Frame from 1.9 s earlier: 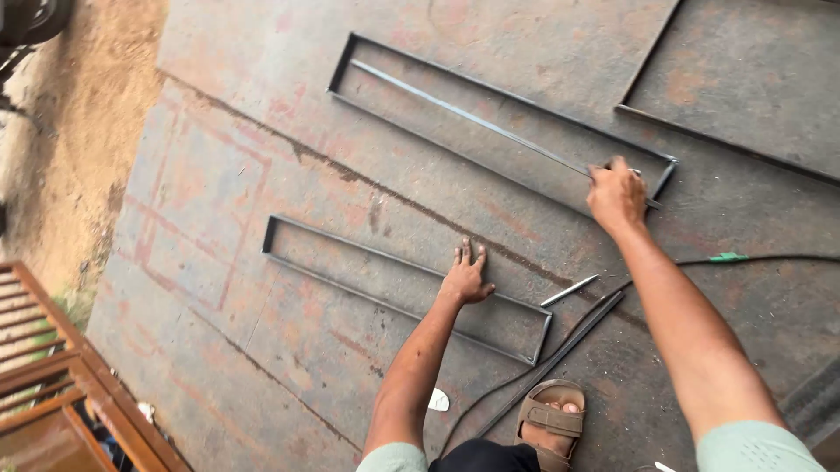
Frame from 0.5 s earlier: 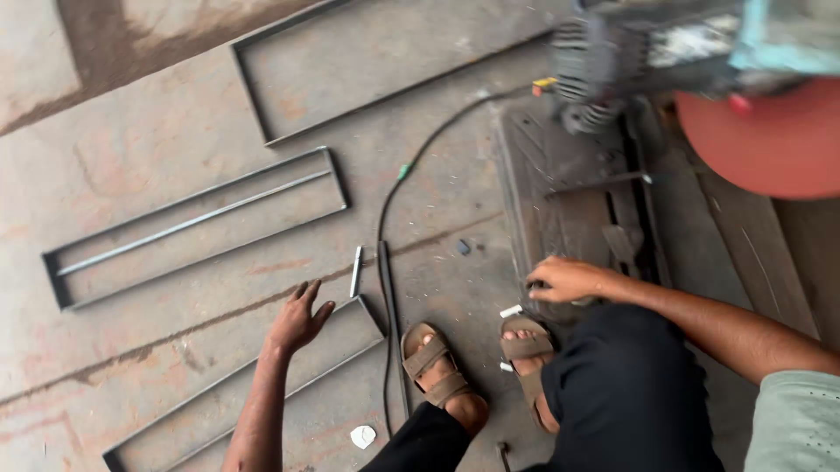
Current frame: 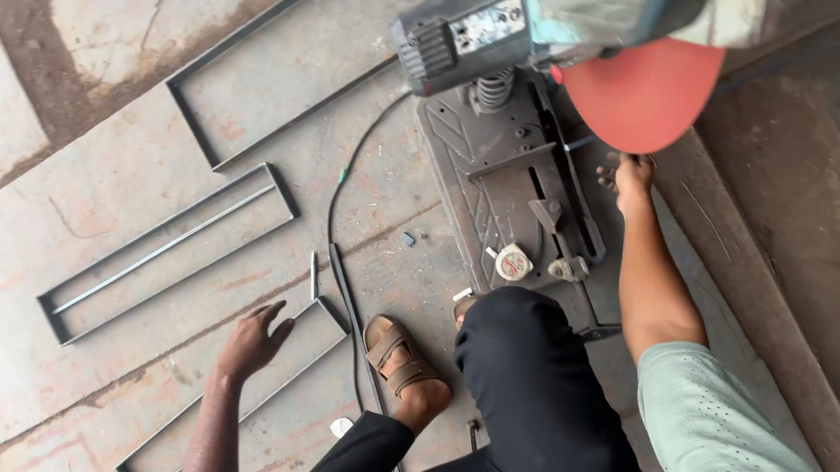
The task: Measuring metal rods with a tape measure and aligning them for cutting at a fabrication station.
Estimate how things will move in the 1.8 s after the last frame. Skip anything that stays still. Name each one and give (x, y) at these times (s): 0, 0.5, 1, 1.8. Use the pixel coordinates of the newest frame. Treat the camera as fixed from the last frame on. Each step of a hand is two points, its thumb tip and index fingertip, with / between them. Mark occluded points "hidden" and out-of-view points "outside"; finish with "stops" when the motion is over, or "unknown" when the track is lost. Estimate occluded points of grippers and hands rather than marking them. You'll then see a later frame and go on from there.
long square metal rod: (584, 142) (656, 167) (389, 239) (466, 189)
round white tape measure: (513, 262) (513, 262) (507, 257) (498, 250)
left hand: (291, 323)/(282, 300) (296, 335)/(287, 320) (373, 272)/(364, 254) (466, 187)/(472, 179)
right hand: (624, 147)/(618, 148) (673, 151)/(674, 151) (399, 275)/(390, 273) (522, 257)/(514, 219)

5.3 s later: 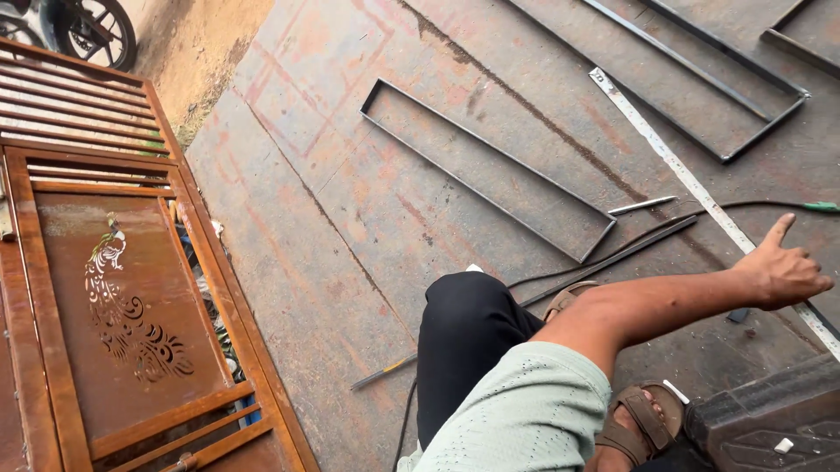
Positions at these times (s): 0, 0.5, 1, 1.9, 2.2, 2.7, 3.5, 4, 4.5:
long square metal rod: (761, 262) (732, 309) (740, 338) (745, 370) (742, 364) (734, 361) (736, 364) (726, 343) (787, 347)
left hand: (796, 273)/(823, 259) (729, 306)/(719, 313) (737, 417)/(763, 424) outside outside outside outside outside (813, 411)/(839, 402)

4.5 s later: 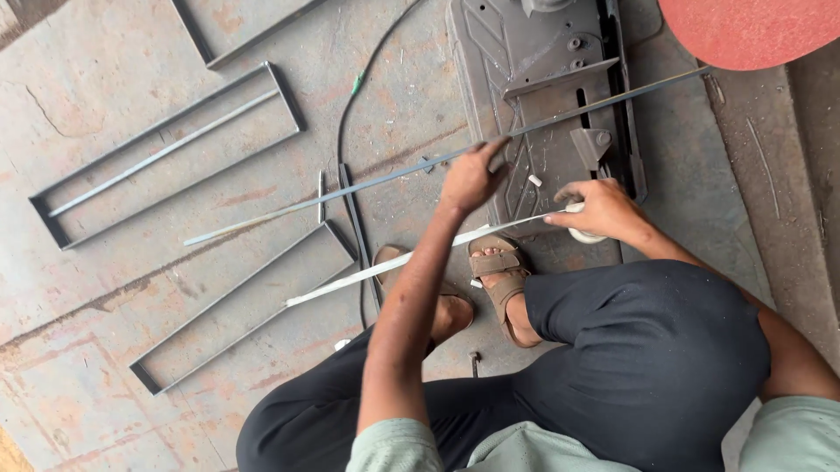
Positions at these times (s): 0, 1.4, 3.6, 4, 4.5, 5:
long square metal rod: (453, 156) (419, 153) (420, 142) (385, 148) (375, 149) (342, 150)
round white tape measure: (585, 224) (512, 230) stops
Bosch chop saw with red disc: (571, 72) (637, 67) (624, 124) (617, 112) (626, 115) (600, 112)
left hand: (503, 163)/(502, 141) (378, 161)/(370, 163) (398, 144)/(395, 147) (393, 148)/(386, 146) (390, 150)/(384, 149) (361, 152)/(355, 148)
right hand: (549, 223)/(559, 199) outside (730, 256)/(728, 238) (697, 268)/(701, 239) (689, 262)/(693, 244) (638, 256)/(640, 248)

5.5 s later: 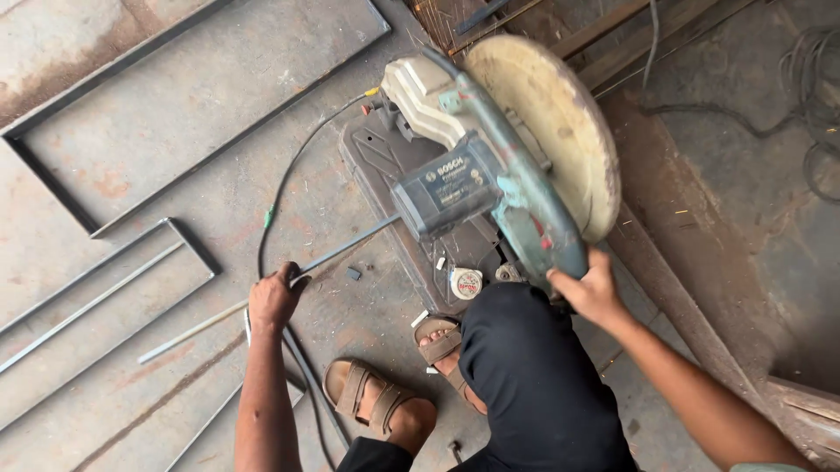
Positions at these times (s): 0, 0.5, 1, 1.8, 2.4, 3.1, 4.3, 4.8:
long square metal rod: (286, 281) (317, 279) (341, 241) (350, 242) (345, 237) (327, 230) (185, 338) (260, 305)
Bosch chop saw with red disc: (486, 177) (453, 74) stops
left hand: (308, 273)/(300, 271) (292, 308)/(285, 313) (289, 330)/(283, 342) (272, 352)/(271, 341) (259, 346)/(260, 327) (214, 331)/(219, 326) (180, 343)/(168, 363) (268, 310)/(244, 322)
right hand: (554, 268)/(558, 251) (490, 100)/(512, 46) (411, 159)/(399, 147) (425, 156)/(421, 145) (430, 153)/(430, 140) (425, 142)/(433, 134) unknown

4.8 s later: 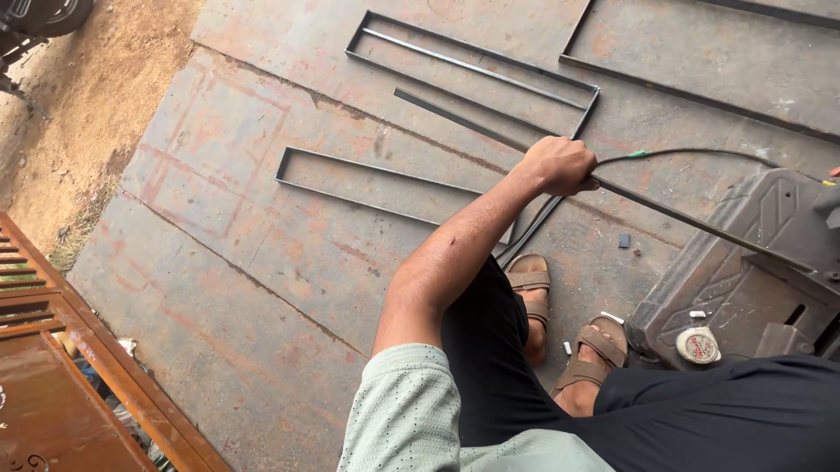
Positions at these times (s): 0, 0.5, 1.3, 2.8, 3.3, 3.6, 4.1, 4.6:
long square metal rod: (597, 181) (630, 202) (699, 202) hidden hidden hidden (484, 74) (473, 74)
left hand: (597, 189)/(571, 177) (578, 191)/(566, 186) (591, 167)/(577, 165) unknown
right hand: (746, 234)/(769, 183) (742, 238)/(751, 226) (772, 238)/(780, 226) (565, 62)/(572, 80) unknown

